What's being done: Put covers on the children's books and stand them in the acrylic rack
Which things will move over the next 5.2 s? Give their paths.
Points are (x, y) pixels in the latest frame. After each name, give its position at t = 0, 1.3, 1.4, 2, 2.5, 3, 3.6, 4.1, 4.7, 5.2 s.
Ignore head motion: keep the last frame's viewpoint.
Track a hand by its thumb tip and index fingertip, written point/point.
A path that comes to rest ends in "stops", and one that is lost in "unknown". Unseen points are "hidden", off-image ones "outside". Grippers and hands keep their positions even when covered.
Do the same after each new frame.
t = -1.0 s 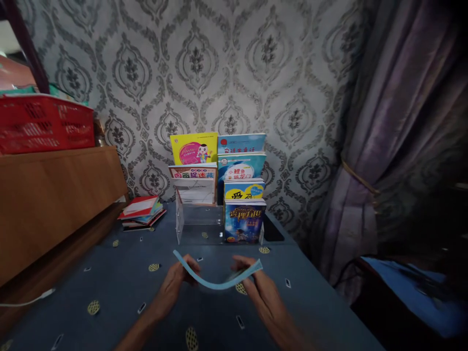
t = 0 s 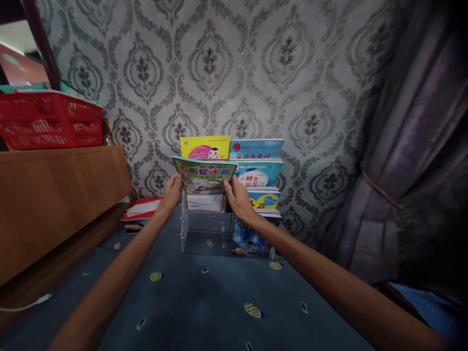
green picture book: (205, 177) (203, 187) stops
red picture book: (143, 208) (143, 208) (143, 208) (143, 208) (143, 208) (143, 208) (143, 208) (143, 208) (140, 219) (148, 268)
left hand: (181, 174)/(188, 177) (183, 185)/(186, 189) (183, 186)/(185, 190) (184, 190)/(187, 190) (185, 192)/(186, 190) (184, 194)/(186, 192) (158, 220)/(160, 212) (140, 223)/(145, 213) (140, 234)/(145, 231) (144, 260)/(147, 256)
right hand: (224, 181)/(224, 185) (221, 193)/(224, 174) (221, 195)/(223, 177) (220, 196)/(222, 179) (220, 197)/(222, 179) (221, 200)/(222, 181) (215, 286)/(204, 271) (215, 303)/(205, 292) stops

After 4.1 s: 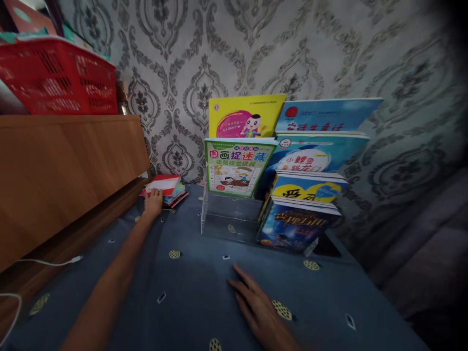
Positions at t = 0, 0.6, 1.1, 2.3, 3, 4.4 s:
red picture book: (162, 185) (159, 197) (167, 247) (208, 322) (267, 348) (267, 345)
left hand: (158, 200)/(163, 190) (159, 212)/(164, 209) (164, 238)/(166, 234) (195, 278)/(193, 257) (215, 266)/(223, 258) (216, 270)/(226, 268)
right hand: (239, 296)/(227, 281) (238, 296)/(227, 282) (237, 297)/(226, 283) (242, 293)/(228, 283) (242, 300)/(229, 280) (274, 284)/(259, 272)

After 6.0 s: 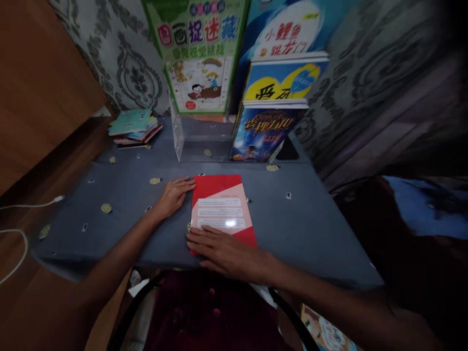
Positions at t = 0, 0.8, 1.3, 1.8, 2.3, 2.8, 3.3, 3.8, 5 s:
red picture book: (221, 212) (223, 215) (223, 214) (225, 213) (225, 211) (224, 213) (225, 214) (220, 239) (219, 197)
left hand: (185, 190)/(198, 186) (211, 192)/(215, 182) (241, 198)/(248, 190) (249, 231)/(262, 223) (252, 266)/(269, 254) (220, 217)/(229, 199) (220, 275)/(238, 239) (196, 279)/(232, 273) (197, 144)/(196, 142)
right hand: (199, 265)/(184, 246) (247, 176)/(235, 171) (246, 177)/(234, 171) (244, 178)/(234, 172) (244, 180)/(233, 173) (242, 182)/(232, 174) (239, 189)/(229, 180) (240, 217)/(230, 201) (249, 213)/(249, 226)

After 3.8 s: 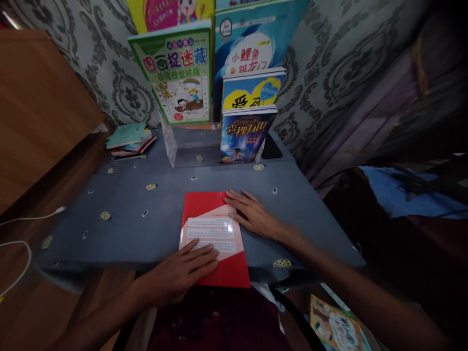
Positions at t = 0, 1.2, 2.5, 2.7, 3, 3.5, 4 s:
red picture book: (212, 235) (206, 195) (213, 211) (212, 211) (212, 211) (212, 211) (192, 210)
left hand: (191, 274)/(222, 263) (184, 150)/(184, 149) (191, 193)/(191, 180) (191, 193)/(192, 180) (191, 193)/(193, 180) (203, 204)/(206, 194) (216, 212)/(211, 193)
right hand: (230, 214)/(220, 200) (233, 207)/(236, 220) (208, 192)/(198, 183) (221, 186)/(213, 177) (224, 185)/(215, 176) (225, 185)/(216, 177) (229, 183)/(223, 182)

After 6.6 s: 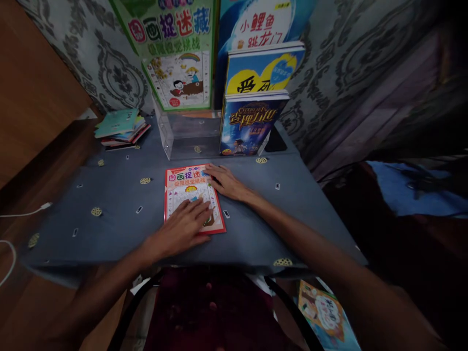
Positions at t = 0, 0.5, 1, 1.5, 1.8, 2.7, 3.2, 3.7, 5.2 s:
left hand: (210, 235)/(214, 213) (207, 232)/(212, 224) (207, 231)/(211, 225) (199, 224)/(205, 215) (177, 198)/(181, 187) (173, 192)/(175, 181) (173, 191)/(175, 180) (173, 181)/(177, 172) (192, 188)/(206, 180)
right hand: (208, 180)/(201, 172) (215, 200)/(204, 193) (225, 215)/(213, 216) (224, 233)/(216, 230) (220, 227)/(211, 224) (209, 207)/(202, 203) (210, 184)/(204, 176) (212, 185)/(206, 176) (215, 182)/(208, 168)

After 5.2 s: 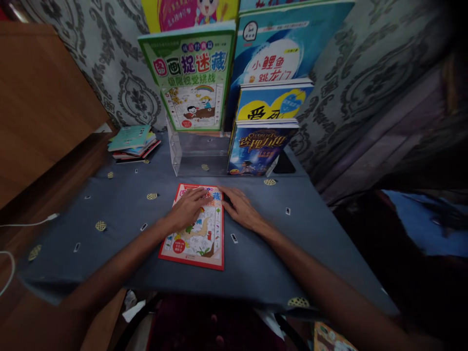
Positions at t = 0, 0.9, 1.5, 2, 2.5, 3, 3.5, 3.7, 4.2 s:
left hand: (198, 206)/(213, 199) (177, 196)/(185, 188) (177, 196)/(185, 188) (177, 197)/(185, 188) (177, 197)/(185, 188) (183, 197)/(192, 192) (198, 196)/(209, 194) (197, 205)/(212, 203) (188, 236)/(209, 236)
right hand: (222, 202)/(215, 187) (218, 206)/(211, 197) (174, 239)/(168, 223) (182, 239)/(175, 227) (213, 232)/(204, 230) (222, 207)/(214, 205) stops

